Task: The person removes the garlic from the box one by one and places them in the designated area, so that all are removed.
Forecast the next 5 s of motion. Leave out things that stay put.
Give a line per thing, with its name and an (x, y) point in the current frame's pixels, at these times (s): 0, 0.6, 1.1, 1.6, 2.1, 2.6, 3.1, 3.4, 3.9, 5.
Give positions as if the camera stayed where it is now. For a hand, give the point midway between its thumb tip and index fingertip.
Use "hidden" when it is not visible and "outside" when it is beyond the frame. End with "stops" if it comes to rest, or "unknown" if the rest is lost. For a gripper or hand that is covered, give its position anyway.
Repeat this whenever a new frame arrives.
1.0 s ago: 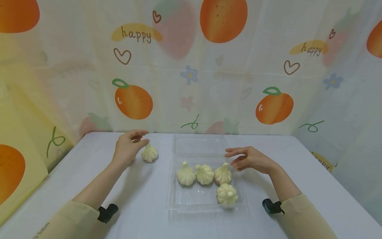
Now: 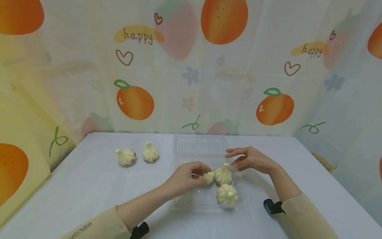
white garlic bulb: (227, 195) (227, 195) (227, 195) (227, 195) (229, 196) (228, 195) (225, 191) (221, 185) (209, 177) (150, 140)
left hand: (206, 176) (220, 188) (224, 191) (225, 191) (229, 194) (228, 194) (225, 188) (221, 181) (209, 170) (148, 135)

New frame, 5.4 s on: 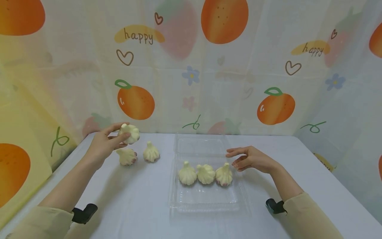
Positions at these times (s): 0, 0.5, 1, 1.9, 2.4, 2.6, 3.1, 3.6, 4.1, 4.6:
white garlic bulb: (130, 134) (114, 134) (105, 139) (104, 154) stops
left hand: (127, 129) (111, 131) (103, 135) (101, 148) (102, 151) (100, 151) (101, 150) (101, 150) (98, 145) (100, 135)

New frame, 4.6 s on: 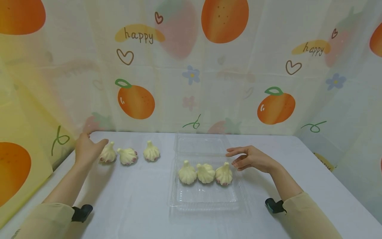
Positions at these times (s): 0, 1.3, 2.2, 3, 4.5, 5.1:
left hand: (101, 135) (152, 142) (185, 152) (192, 161) (189, 171) (187, 173)

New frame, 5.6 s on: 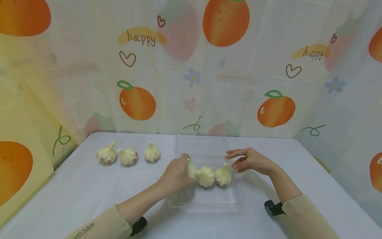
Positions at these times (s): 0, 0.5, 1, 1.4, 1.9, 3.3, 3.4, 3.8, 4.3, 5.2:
white garlic bulb: (190, 171) (189, 168) (186, 161) (179, 155) (165, 150) (146, 166) (146, 167) (145, 169) stops
left hand: (186, 171) (186, 169) (183, 161) (177, 157) (163, 151) (148, 166) (147, 167) (147, 170) (147, 172) (147, 173)

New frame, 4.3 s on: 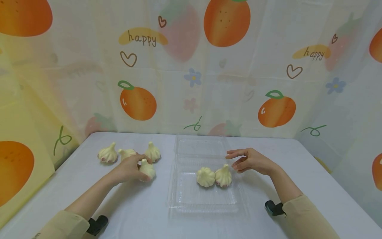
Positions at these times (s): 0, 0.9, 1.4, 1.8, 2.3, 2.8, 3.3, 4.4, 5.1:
left hand: (148, 172) (148, 173) (147, 172) (149, 168) (149, 156) (160, 149) (182, 155) (203, 165) (206, 173)

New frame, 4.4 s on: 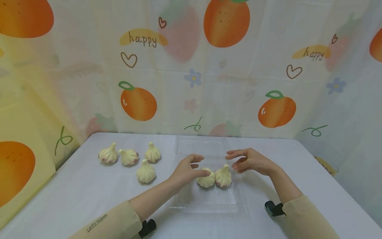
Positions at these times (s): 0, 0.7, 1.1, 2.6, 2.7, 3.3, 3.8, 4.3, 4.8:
white garlic bulb: (206, 178) (206, 178) (206, 178) (206, 174) (206, 172) (193, 161) (168, 153) (146, 148) (126, 150)
left hand: (203, 165) (206, 173) (206, 177) (205, 173) (205, 171) (191, 159) (167, 150) (144, 145) (126, 147)

